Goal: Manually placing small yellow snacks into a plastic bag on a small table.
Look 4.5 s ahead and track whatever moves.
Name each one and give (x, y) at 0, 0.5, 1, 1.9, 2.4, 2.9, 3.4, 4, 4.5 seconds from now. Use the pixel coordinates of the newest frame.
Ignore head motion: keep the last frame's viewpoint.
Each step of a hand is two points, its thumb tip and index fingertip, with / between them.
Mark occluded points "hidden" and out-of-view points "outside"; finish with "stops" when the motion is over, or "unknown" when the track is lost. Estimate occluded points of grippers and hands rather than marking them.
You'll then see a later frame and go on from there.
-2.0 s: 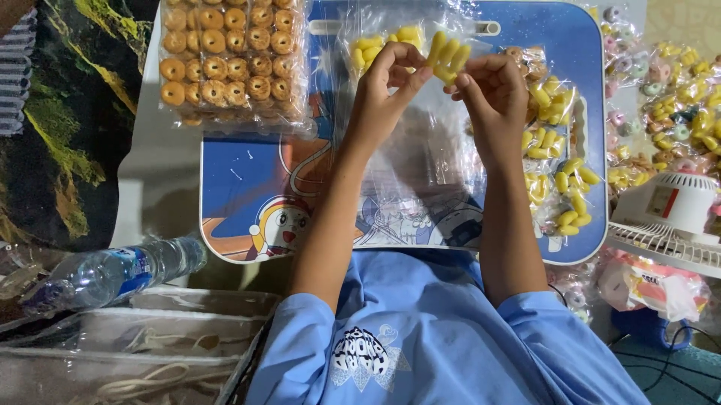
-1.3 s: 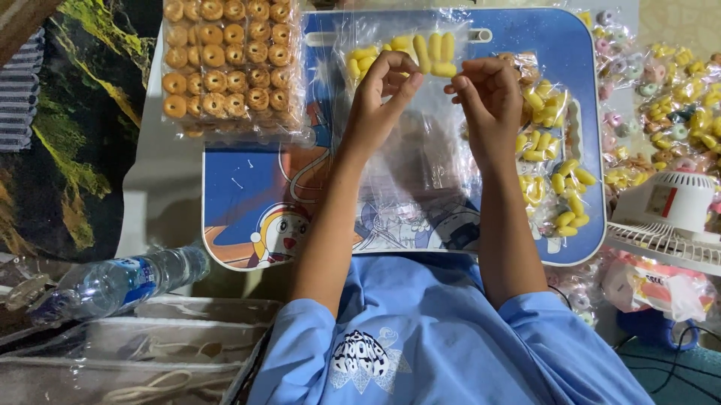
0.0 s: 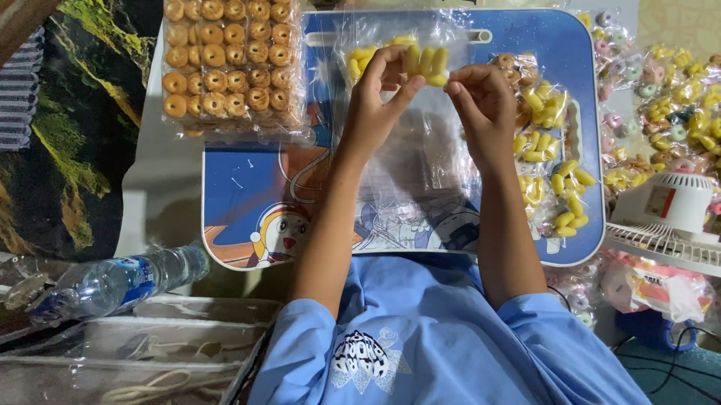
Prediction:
small packet of yellow snacks: (427, 65) (425, 63) (432, 77) (431, 83) (436, 83) (432, 76) (435, 77) (433, 82) (446, 73)
left hand: (420, 80)/(413, 54) (416, 78)/(409, 52) (425, 84)/(420, 63) (423, 84)/(417, 61) (432, 92)/(428, 68) (425, 89)/(417, 47) (428, 90)/(423, 63) (423, 82)/(419, 61) (563, 314)/(586, 341)
right hand: (451, 84)/(452, 79) (453, 82)/(455, 71) (447, 86)/(452, 77) (457, 79)/(463, 65) (467, 75)/(471, 70) (453, 82)/(453, 79) (455, 81)/(455, 78) (454, 81)/(456, 79) (469, 75)/(474, 76)

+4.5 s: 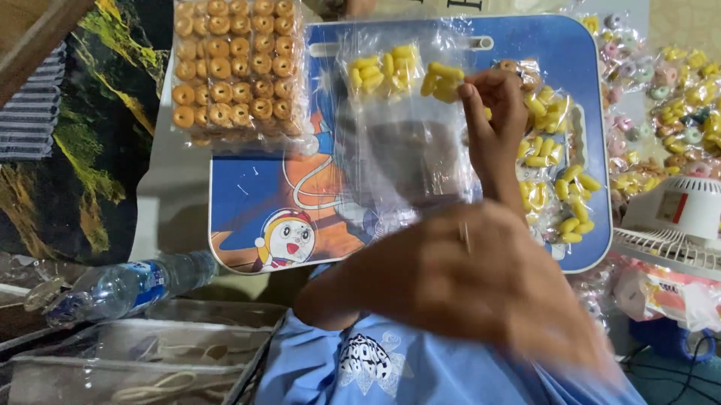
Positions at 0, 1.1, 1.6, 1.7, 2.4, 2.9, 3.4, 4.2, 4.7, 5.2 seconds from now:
small packet of yellow snacks: (443, 82) (438, 88) (440, 89) (447, 83) (433, 93) (425, 96) (423, 98) (427, 88) stops
right hand: (465, 84)/(471, 85) (461, 89)/(464, 87) (463, 89)/(466, 86) (469, 87)/(471, 85) (458, 95)/(460, 91) (444, 102)/(446, 95) (437, 107)/(440, 95) (457, 97)/(458, 80) (451, 100)/(458, 81) (450, 101)/(463, 73)

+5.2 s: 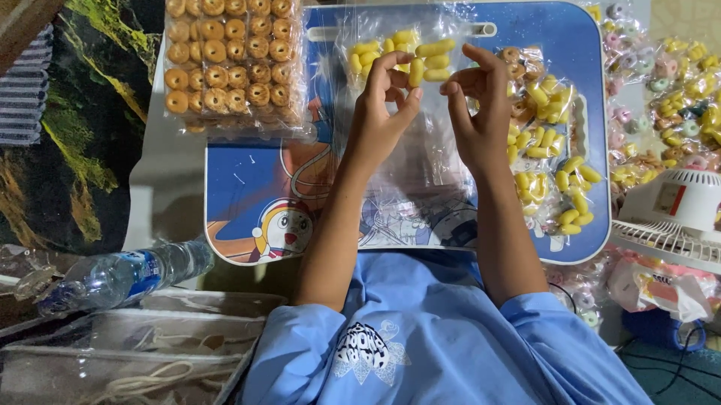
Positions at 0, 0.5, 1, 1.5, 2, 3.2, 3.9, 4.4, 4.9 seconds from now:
small packet of yellow snacks: (431, 63) (425, 66) (423, 78) (432, 92) (436, 102) (434, 102) (434, 100) (483, 64) (459, 228)
left hand: (419, 92)/(411, 61) (417, 84)/(413, 69) (408, 80)/(409, 68) (420, 88)/(418, 77) (428, 95)/(424, 83) (422, 91)/(419, 88) (434, 109)/(427, 89) (440, 163)/(425, 93) (411, 170)/(427, 162)
right hand: (451, 82)/(465, 52) (450, 85)/(457, 55) (444, 83)/(449, 64) (452, 80)/(448, 82) (461, 76)/(455, 81) (457, 77)/(453, 82) (461, 76)/(459, 76) (496, 67)/(532, 39) (476, 206)/(467, 196)

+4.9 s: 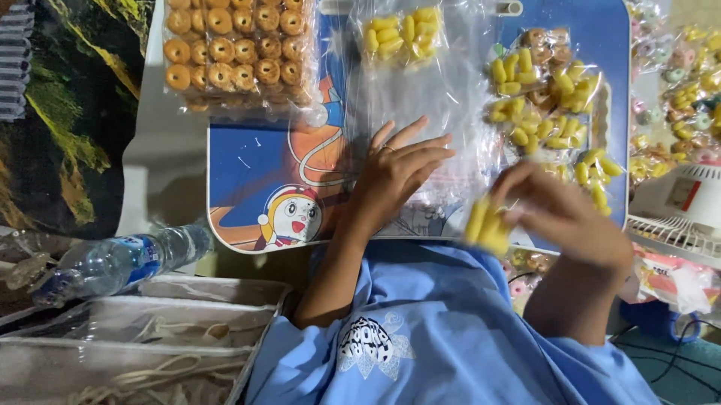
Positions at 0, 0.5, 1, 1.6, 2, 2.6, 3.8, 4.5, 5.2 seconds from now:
small packet of yellow snacks: (488, 226) (436, 125) (440, 107) (453, 97) (456, 93) (458, 70) (465, 41) (470, 29) (473, 17)
left hand: (437, 163)/(453, 155) (449, 162)/(465, 150) (448, 167)/(465, 151) (459, 165)/(476, 149) (471, 156)/(487, 145) (480, 152)/(492, 146) (480, 150)/(492, 142) (489, 145)/(495, 135) (490, 144)/(495, 139)
right hand: (509, 204)/(498, 193) (443, 217)/(432, 175) (428, 178)/(430, 131) (436, 160)/(437, 118) (443, 140)/(445, 102) (449, 116)/(451, 82) (447, 95)/(464, 59) (407, 91)/(452, 41) (424, 80)/(451, 27)

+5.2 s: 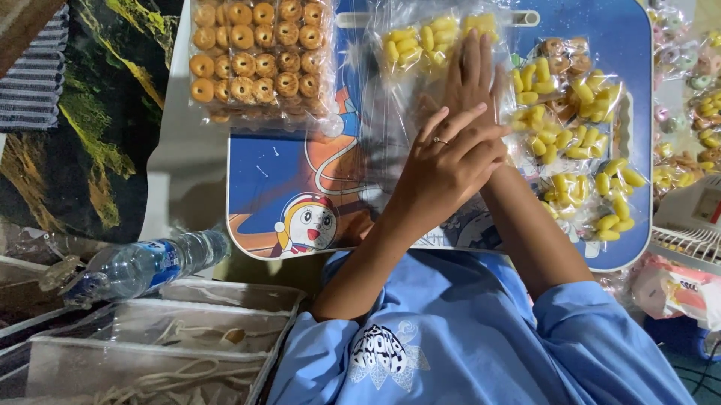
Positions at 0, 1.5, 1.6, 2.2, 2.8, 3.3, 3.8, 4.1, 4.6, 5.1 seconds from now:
left hand: (495, 155)/(500, 150) (395, 69)/(410, 20) (393, 73)/(408, 20) (388, 78)/(419, 26) (415, 74)/(445, 36) (411, 84)/(440, 38) (409, 85)/(439, 39) (410, 85)/(441, 37) (409, 78)/(438, 38) (412, 70)/(433, 48)
right hand: (432, 91)/(459, 40) (427, 70)/(458, 17) (425, 72)/(459, 17) (434, 70)/(454, 20) (424, 83)/(474, 33) (420, 91)/(463, 39) (414, 96)/(438, 44) (412, 95)/(442, 43) (413, 99)/(447, 49) (447, 217)/(432, 179)

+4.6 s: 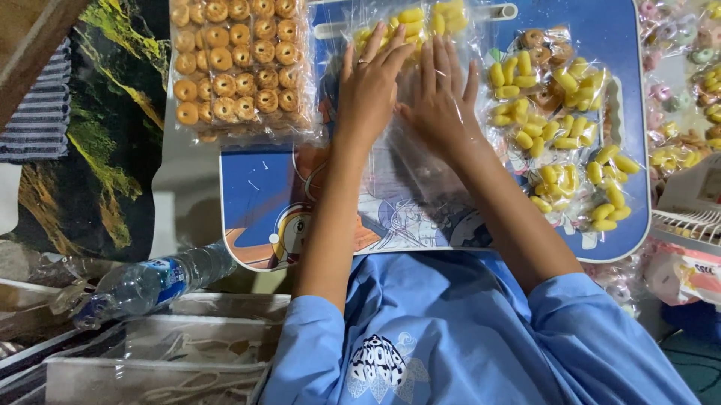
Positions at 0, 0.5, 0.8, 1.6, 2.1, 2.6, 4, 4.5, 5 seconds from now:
small packet of yellow snacks: (577, 83) (577, 83) (577, 83) (562, 40) (435, 81) (432, 91) (436, 83) (432, 83) (427, 93)
left hand: (390, 82)/(414, 40) (392, 74)/(410, 50) (390, 80)/(409, 56) (392, 79)/(408, 59) (428, 80)/(425, 45) (422, 75)/(423, 61) (426, 84)/(425, 62) (424, 82)/(423, 62) (421, 79)/(420, 75)
right hand: (395, 102)/(425, 49) (434, 218)/(417, 181) (565, 142)/(564, 115) (594, 47)/(588, 42) (455, 74)/(453, 70) (446, 87)/(450, 74) (438, 90)/(444, 71) (446, 82)/(450, 64) (446, 82)/(444, 75)

